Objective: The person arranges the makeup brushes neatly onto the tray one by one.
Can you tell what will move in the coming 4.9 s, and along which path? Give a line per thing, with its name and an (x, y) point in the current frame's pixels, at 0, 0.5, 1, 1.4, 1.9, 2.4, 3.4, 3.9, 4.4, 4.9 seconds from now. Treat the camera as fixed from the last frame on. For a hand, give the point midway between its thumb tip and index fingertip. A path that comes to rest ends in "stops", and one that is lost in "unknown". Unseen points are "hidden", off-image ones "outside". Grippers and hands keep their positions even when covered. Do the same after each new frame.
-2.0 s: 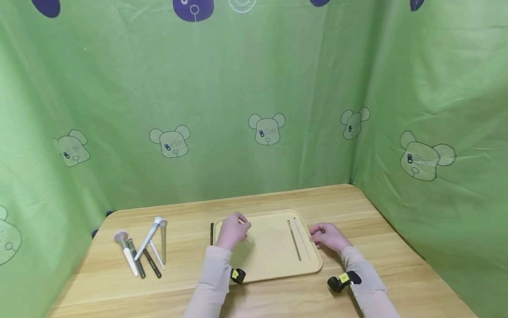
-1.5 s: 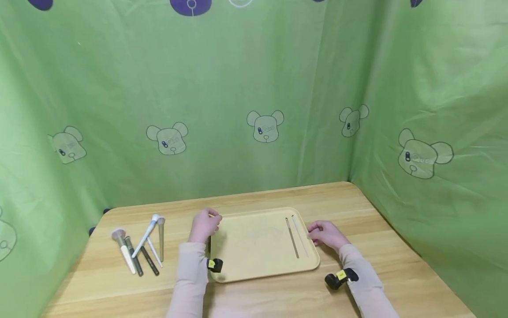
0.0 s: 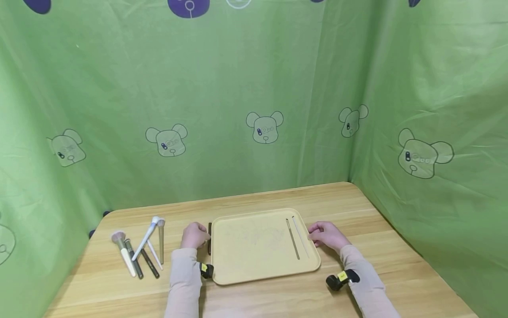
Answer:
slim black makeup pencil: (210, 238) (205, 241) (204, 242) (205, 242) (204, 241) (203, 235) (223, 225) (238, 223) (254, 225) (272, 230)
left hand: (220, 234) (216, 237) (215, 238) (216, 240) (217, 238) (216, 232) (238, 222) (253, 220) (266, 219) (282, 224)

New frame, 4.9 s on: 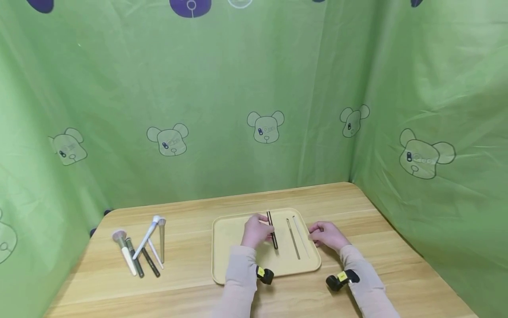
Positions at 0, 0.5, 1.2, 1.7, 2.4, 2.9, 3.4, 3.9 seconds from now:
slim black makeup pencil: (272, 230) (283, 238) stops
left hand: (283, 224) (293, 231) stops

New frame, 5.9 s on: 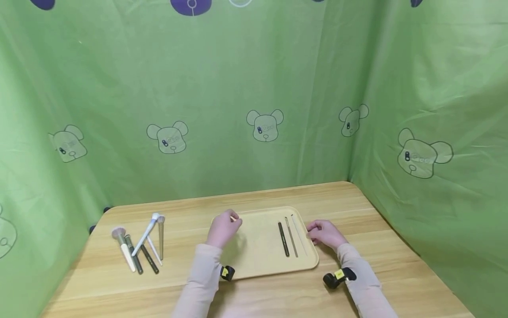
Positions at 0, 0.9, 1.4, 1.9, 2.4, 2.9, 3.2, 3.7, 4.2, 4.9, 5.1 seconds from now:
tan-handled makeup brush: (161, 238) (161, 238) (161, 238) (161, 238) (161, 238) (163, 231) (165, 233) (170, 228) (179, 224) (196, 219) (203, 218)
left hand: (252, 219) (213, 215) (192, 216) (180, 223) (177, 232) (175, 237) (178, 235) (183, 226) (193, 223) (209, 215) (216, 214)

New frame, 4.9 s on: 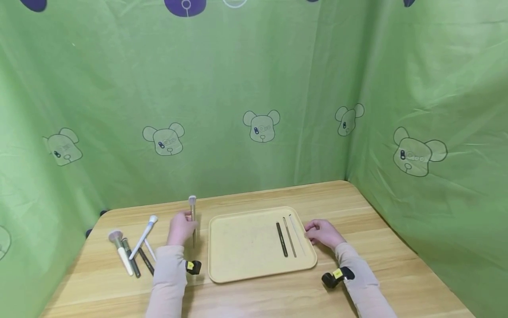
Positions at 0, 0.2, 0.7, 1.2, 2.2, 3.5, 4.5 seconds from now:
tan-handled makeup brush: (194, 221) (200, 219) (219, 220) (235, 224) (260, 230) (272, 237) (272, 238)
left hand: (207, 217) (214, 215) (233, 217) (248, 217) (271, 225) (283, 234) (284, 235)

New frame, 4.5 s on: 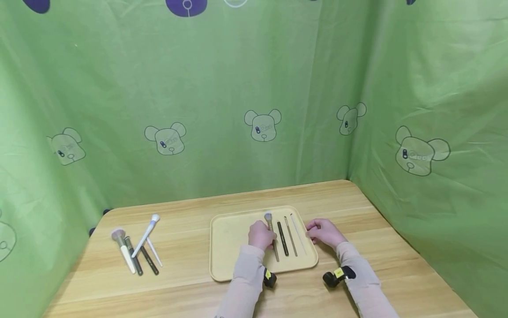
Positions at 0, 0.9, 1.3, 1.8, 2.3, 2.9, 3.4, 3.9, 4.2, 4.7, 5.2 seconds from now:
left hand: (286, 235) (286, 235) (286, 234) (283, 227) (279, 221) (267, 217) (244, 214) (223, 214) (210, 215) (190, 217) (173, 217)

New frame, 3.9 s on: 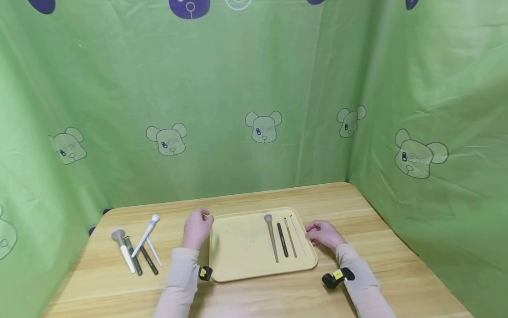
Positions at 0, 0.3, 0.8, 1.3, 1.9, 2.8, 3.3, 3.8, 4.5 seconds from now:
pale blue makeup brush: (144, 236) (144, 236) (144, 236) (144, 236) (144, 236) (146, 232) (146, 230) (147, 226) (163, 226)
left hand: (223, 214) (210, 216) (190, 217) (173, 217) (165, 227) unknown

